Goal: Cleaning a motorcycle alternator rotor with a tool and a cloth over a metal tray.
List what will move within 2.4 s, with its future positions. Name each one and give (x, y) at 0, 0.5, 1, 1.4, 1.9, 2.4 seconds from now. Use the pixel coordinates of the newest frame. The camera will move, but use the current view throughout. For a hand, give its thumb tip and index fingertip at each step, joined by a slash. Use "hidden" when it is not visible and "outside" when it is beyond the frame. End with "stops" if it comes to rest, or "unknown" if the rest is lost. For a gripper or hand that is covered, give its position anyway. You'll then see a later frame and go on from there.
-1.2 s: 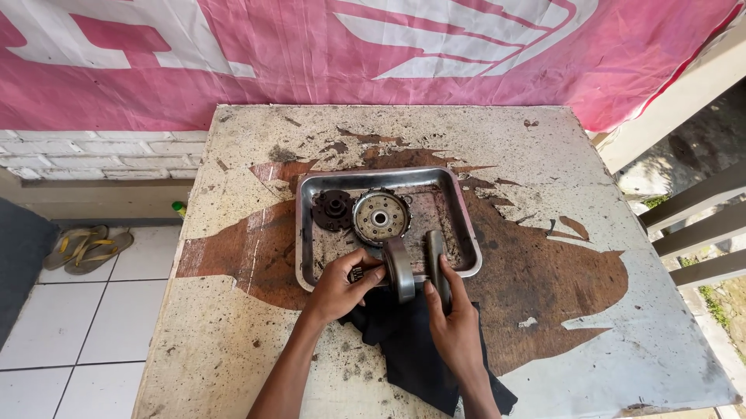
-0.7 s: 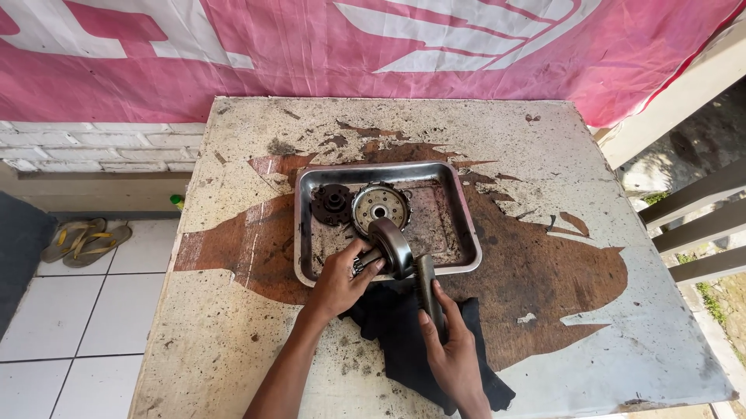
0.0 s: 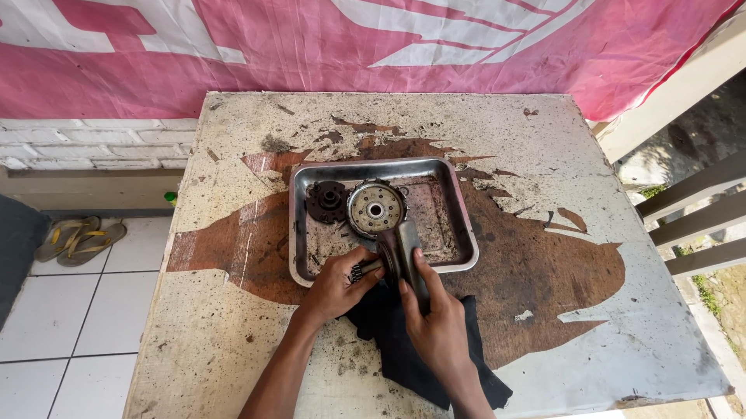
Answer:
long-handled wire brush: (413, 261) (422, 319) (420, 293) (435, 312) (428, 269) (417, 306)
left hand: (383, 279)/(381, 269) (384, 270)/(381, 267) (382, 272)/(380, 267) (382, 271)/(379, 267) (372, 257)/(368, 258) (376, 262)/(371, 262)
right hand: (406, 290)/(418, 253) (416, 348)/(427, 316) (413, 322)/(427, 287) (427, 342)/(441, 311) (425, 290)/(433, 258) (410, 332)/(423, 303)

